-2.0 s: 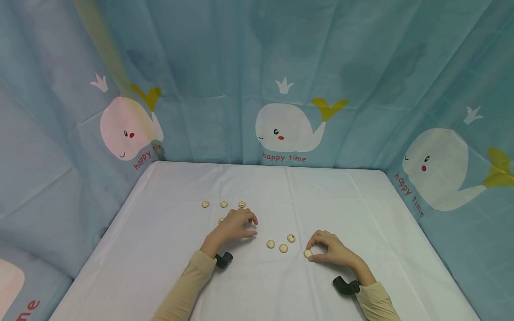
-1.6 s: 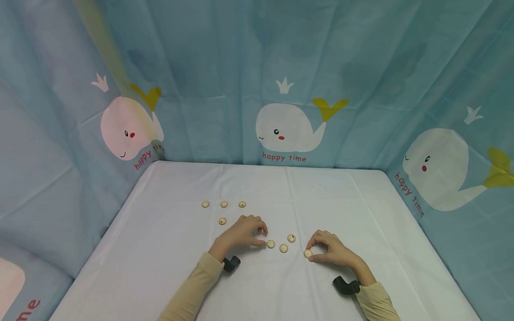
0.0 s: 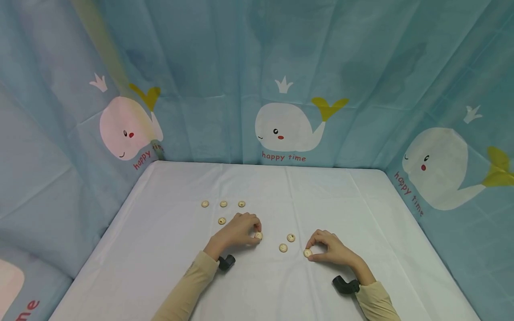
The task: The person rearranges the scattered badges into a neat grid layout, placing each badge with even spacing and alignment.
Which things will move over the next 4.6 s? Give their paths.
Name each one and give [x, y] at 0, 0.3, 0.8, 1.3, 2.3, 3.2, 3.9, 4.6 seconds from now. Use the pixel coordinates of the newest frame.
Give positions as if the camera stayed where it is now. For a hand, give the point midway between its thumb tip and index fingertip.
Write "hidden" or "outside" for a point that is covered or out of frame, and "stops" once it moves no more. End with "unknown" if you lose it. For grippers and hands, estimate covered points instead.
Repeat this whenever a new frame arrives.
round gold badge: [259, 235] [248, 232] [234, 226] [220, 223] [202, 220] stops
left hand: [254, 239] [243, 235] [228, 228] [215, 226] [197, 222] [197, 221] [218, 219] [246, 227]

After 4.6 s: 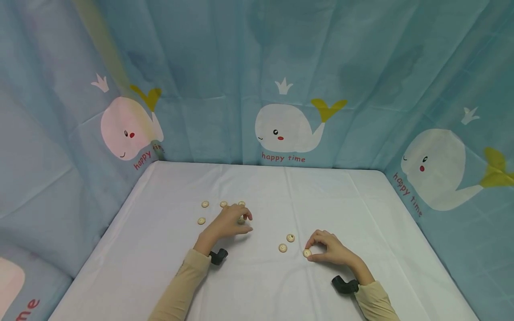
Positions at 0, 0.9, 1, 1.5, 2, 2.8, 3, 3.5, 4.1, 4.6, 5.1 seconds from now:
round gold badge: [283, 248] [283, 248] [283, 248] [283, 248] [283, 248] [268, 244] [263, 243] [249, 242] [241, 242] stops
left hand: [246, 227] [275, 246] [277, 248] [278, 251] [278, 252] [263, 247] [258, 246] [244, 244] [236, 245] [242, 242] [260, 241]

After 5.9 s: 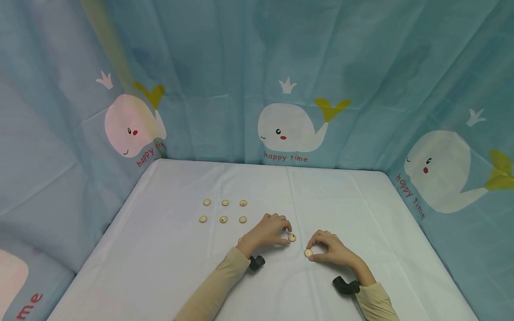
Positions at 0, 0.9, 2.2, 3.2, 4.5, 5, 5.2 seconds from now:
round gold badge with dark spot: [292, 237] [290, 237] [251, 233] [214, 237] [197, 240] stops
round gold badge: [308, 252] [308, 252] [308, 252] [308, 252] [307, 252] [294, 244] [287, 241]
left hand: [286, 240] [286, 241] [246, 236] [208, 240] [191, 242] stops
right hand: [305, 257] [305, 256] [305, 257] [305, 256] [303, 256] [290, 248] [284, 244]

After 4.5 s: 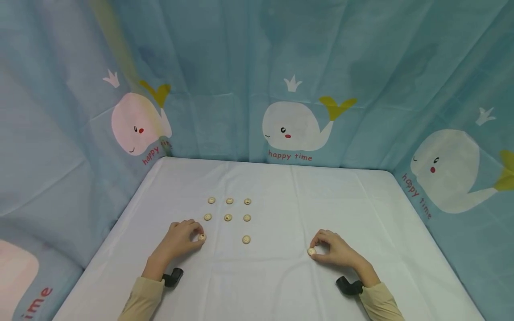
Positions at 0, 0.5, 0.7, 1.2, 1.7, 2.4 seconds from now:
round gold badge: [312, 251] [298, 243] [291, 239] [270, 238] [250, 236] [229, 236]
right hand: [307, 255] [294, 247] [288, 243] [265, 241] [244, 239] [224, 238]

